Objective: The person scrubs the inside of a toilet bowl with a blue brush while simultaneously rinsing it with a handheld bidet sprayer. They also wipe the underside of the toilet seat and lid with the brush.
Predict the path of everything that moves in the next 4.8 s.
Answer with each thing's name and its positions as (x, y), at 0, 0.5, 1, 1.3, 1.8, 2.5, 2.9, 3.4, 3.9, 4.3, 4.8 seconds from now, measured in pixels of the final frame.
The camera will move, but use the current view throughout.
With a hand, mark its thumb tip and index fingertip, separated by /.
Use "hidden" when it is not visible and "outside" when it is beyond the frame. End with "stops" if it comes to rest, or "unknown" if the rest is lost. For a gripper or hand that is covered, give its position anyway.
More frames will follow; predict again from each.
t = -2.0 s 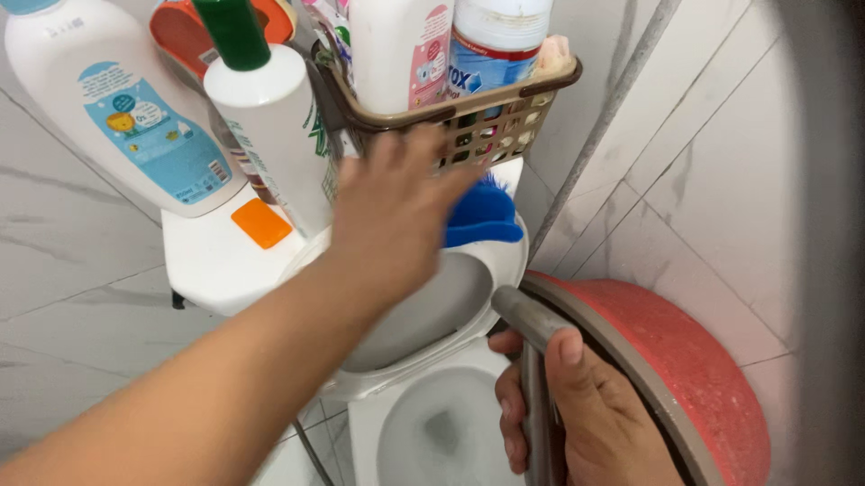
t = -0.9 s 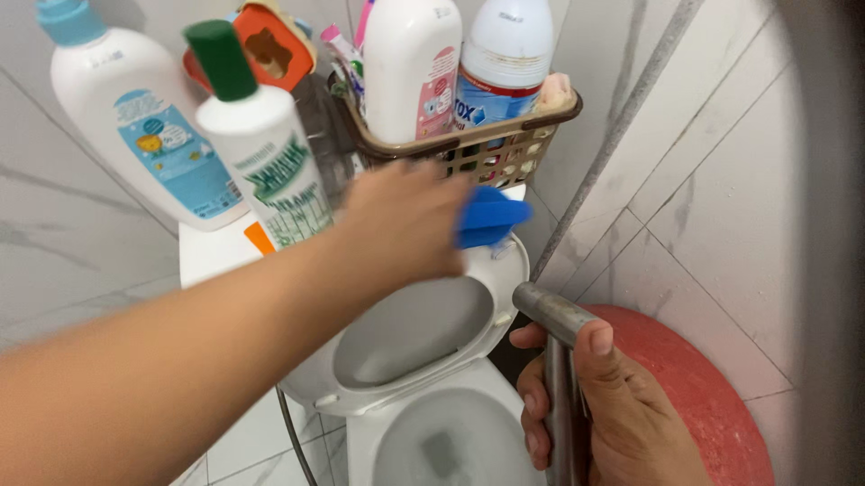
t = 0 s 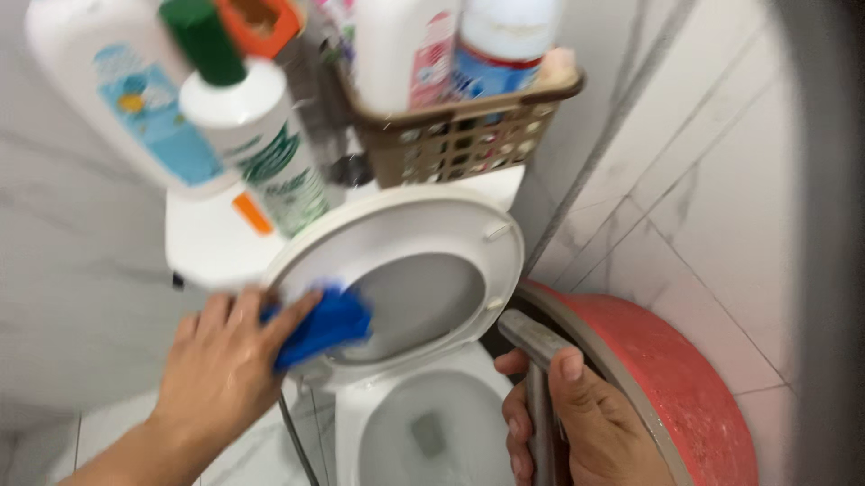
blue scrub brush: (314, 328) (302, 346) (395, 389) outside outside outside outside (452, 473) (415, 464) outside (388, 466)
metal bidet sprayer with hose: (543, 412) (518, 434) outside outside outside outside outside outside outside outside outside
left hand: (269, 364)/(316, 298) (278, 379)/(299, 326) (397, 411)/(371, 364) outside/(445, 483) outside/(421, 466) outside/(468, 482) outside/(437, 474) outside/(449, 452) (398, 485)/(428, 461) outside/(414, 470) outside/(397, 434)
right hand: (571, 342)/(515, 366) (543, 376)/(490, 395) (494, 462)/(477, 481) outside (523, 480)/outside (502, 482)/outside (501, 477)/outside (501, 479)/outside (499, 478)/outside (500, 476)/outside (498, 472)/(493, 483)

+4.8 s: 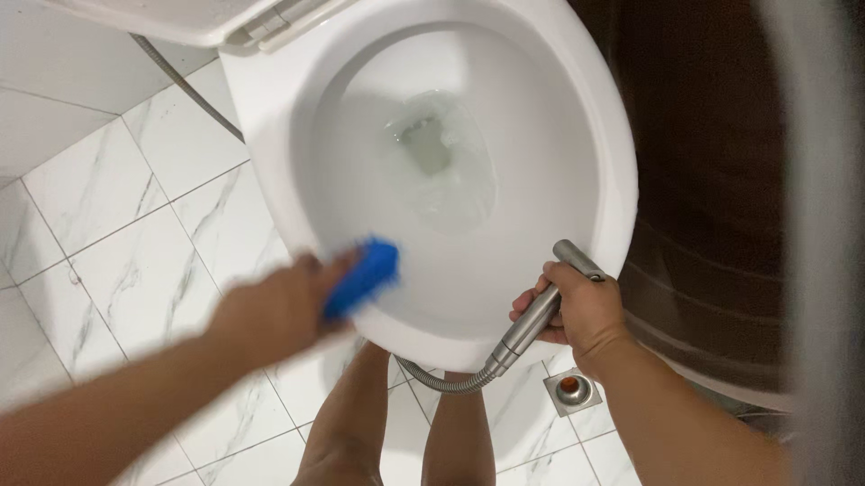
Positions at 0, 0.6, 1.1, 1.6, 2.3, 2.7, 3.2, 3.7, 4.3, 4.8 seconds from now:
blue scrub brush: (351, 285) (294, 179) (301, 129) (304, 143) (444, 282) (505, 289) (495, 297) (486, 273) (501, 280) (491, 285)
metal bidet sprayer with hose: (539, 311) (541, 316) (540, 317) (544, 315) (541, 311) (534, 314) (539, 316) (537, 315) (546, 270) (524, 268)
left hand: (353, 324)/(357, 235) (301, 227)/(294, 154) (296, 180)/(303, 102) (303, 195)/(305, 117) (418, 309)/(427, 284) (491, 322)/(509, 270) (474, 320)/(491, 263) (484, 306)/(484, 242) (495, 312)/(499, 257) (500, 310)/(479, 267)
right hand: (548, 268)/(540, 286) (552, 270)/(542, 289) (555, 274)/(543, 291) (556, 271)/(547, 288) (551, 265)/(542, 285) (543, 265)/(533, 288) (540, 264)/(534, 289) (537, 257)/(536, 288) (505, 232)/(526, 258) (472, 258)/(495, 267)

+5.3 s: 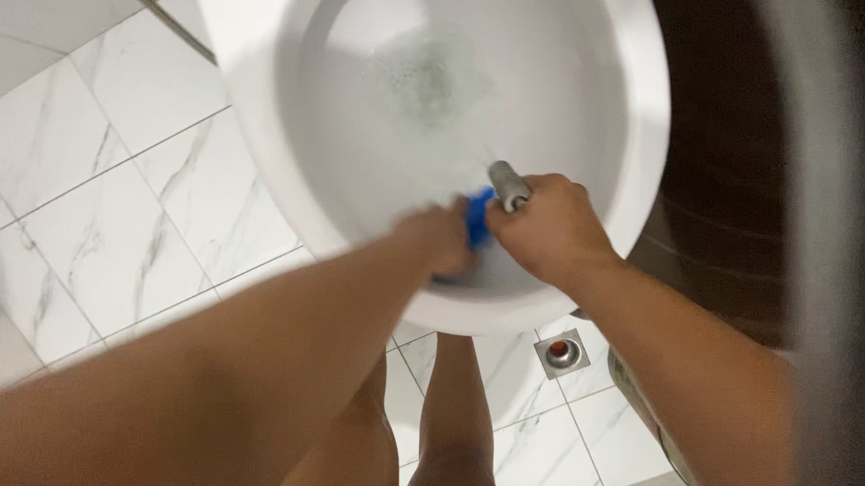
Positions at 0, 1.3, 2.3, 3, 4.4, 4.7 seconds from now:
blue scrub brush: (474, 227) (554, 85) (530, 263) (312, 127) (438, 246) outside
metal bidet sprayer with hose: (534, 229) (587, 230) (616, 241) (521, 256) (608, 236) (678, 153)
left hand: (467, 260)/(457, 207) (598, 71)/(550, 48) (508, 309)/(532, 230) (289, 180)/(313, 90) (415, 292)/(430, 217) unknown
right hand: (495, 210)/(511, 234) (554, 194)/(558, 223) (573, 185)/(581, 234) (450, 205)/(477, 256) (508, 185)/(553, 261) (502, 76)/(597, 210)

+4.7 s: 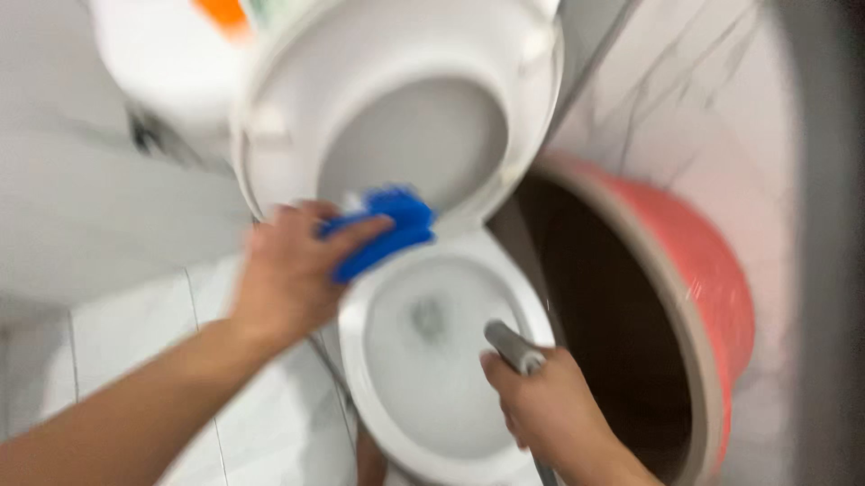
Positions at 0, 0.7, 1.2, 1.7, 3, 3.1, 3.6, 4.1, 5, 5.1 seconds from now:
blue scrub brush: (374, 235) outside outside outside (459, 1) (456, 43) (370, 291) (436, 340) (430, 410) (447, 426)
metal bidet sprayer with hose: (526, 387) (628, 395) (778, 442) (664, 277) (561, 336) (539, 376) (516, 459) (509, 412) (502, 427) (500, 427)
left hand: (348, 278)/(376, 226) outside (94, 24)/outside outside (383, 47)/outside (386, 98)/(468, 50) (377, 310)/(361, 266) (430, 339)/(424, 333) (417, 423)/(455, 397) (466, 441)/(484, 414)
right hand: (487, 360)/(509, 399) (552, 348)/(555, 319) (547, 339)/outside (430, 157)/(462, 266) (392, 250)/(460, 339) (396, 293)/(463, 379) (456, 440)/(490, 472) (476, 384)/(483, 404) (506, 385)/(490, 403) (498, 394)/(487, 400)

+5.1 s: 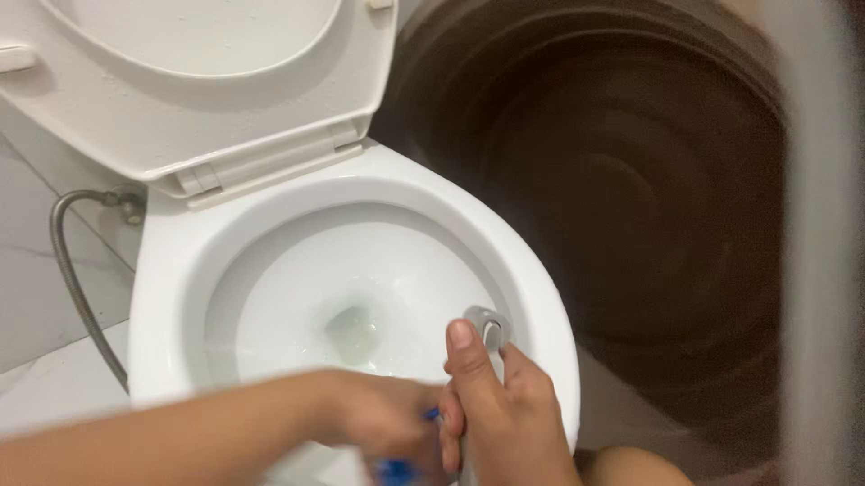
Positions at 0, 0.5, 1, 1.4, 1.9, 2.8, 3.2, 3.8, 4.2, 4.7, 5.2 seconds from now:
blue scrub brush: (399, 466) (438, 424) (458, 356) (442, 323) (462, 328) (322, 465) (270, 389) (458, 399) (420, 332) (438, 297) (417, 291)
metal bidet sprayer with hose: (481, 398) (501, 400) (512, 389) (515, 393) (522, 388) (511, 389) (512, 386) (498, 391) (499, 384) (503, 382) (501, 376)
left hand: (437, 479)/(465, 431) (435, 453)/(444, 370) (461, 384)/(443, 338) (455, 334)/(420, 280) (464, 348)/(437, 274) outside/(383, 445) (278, 404)/(304, 371) (467, 425)/(447, 340) (440, 326)/(408, 292) (422, 288)/(432, 286) (428, 242)/(382, 261)
right hand: (455, 315)/(448, 363) (510, 288)/(469, 347) (525, 284)/(477, 344) (544, 289)/(492, 338) (548, 284)/(493, 329) (528, 281)/(481, 333) (534, 274)/(488, 331) (488, 273)/(464, 339) (487, 271)/(471, 336) (498, 278)/(475, 335) (496, 274)/(475, 331)

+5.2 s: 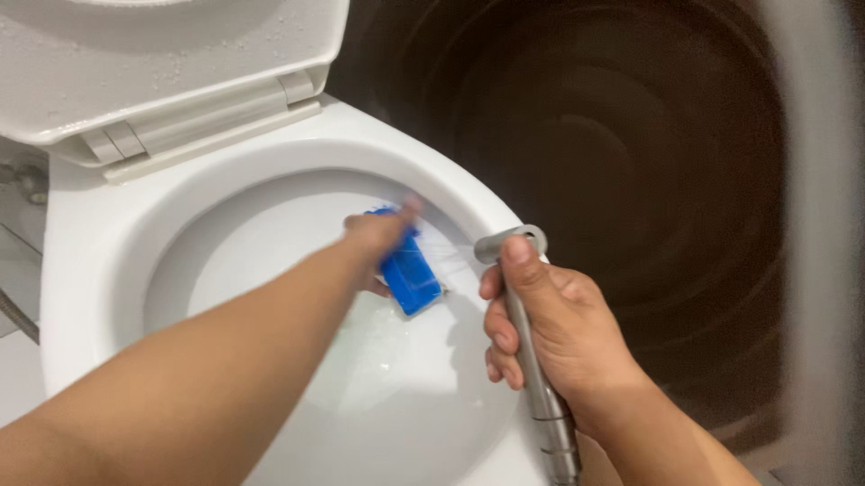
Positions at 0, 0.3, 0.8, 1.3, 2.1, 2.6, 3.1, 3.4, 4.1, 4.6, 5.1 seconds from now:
blue scrub brush: (403, 263) (461, 412) (343, 217) (356, 459) (366, 111) (324, 134) (118, 219) (206, 395) (357, 476) (293, 458) (307, 451)
metal bidet sprayer with hose: (530, 351) (542, 350) (539, 338) (555, 347) (577, 338) (575, 349) (569, 354) (564, 357) (562, 357) (564, 353) (569, 352)
left hand: (414, 208)/(361, 232) (484, 423)/(480, 333) (350, 217)/(315, 173) outside/(393, 456) (398, 128)/(364, 84) (302, 161)/(317, 107) (139, 255)/(116, 166) (144, 422)/(170, 377) outside/(408, 443) outside/(318, 436) outside/(332, 453)
right hand: (521, 239)/(493, 304) (569, 237)/(515, 291) (569, 221)/(513, 280) (601, 227)/(530, 284) (632, 208)/(545, 273) (622, 218)/(542, 283) (605, 228)/(537, 297) (587, 240)/(529, 307) (561, 225)/(522, 301) (569, 220)/(521, 292) (579, 210)/(525, 286)

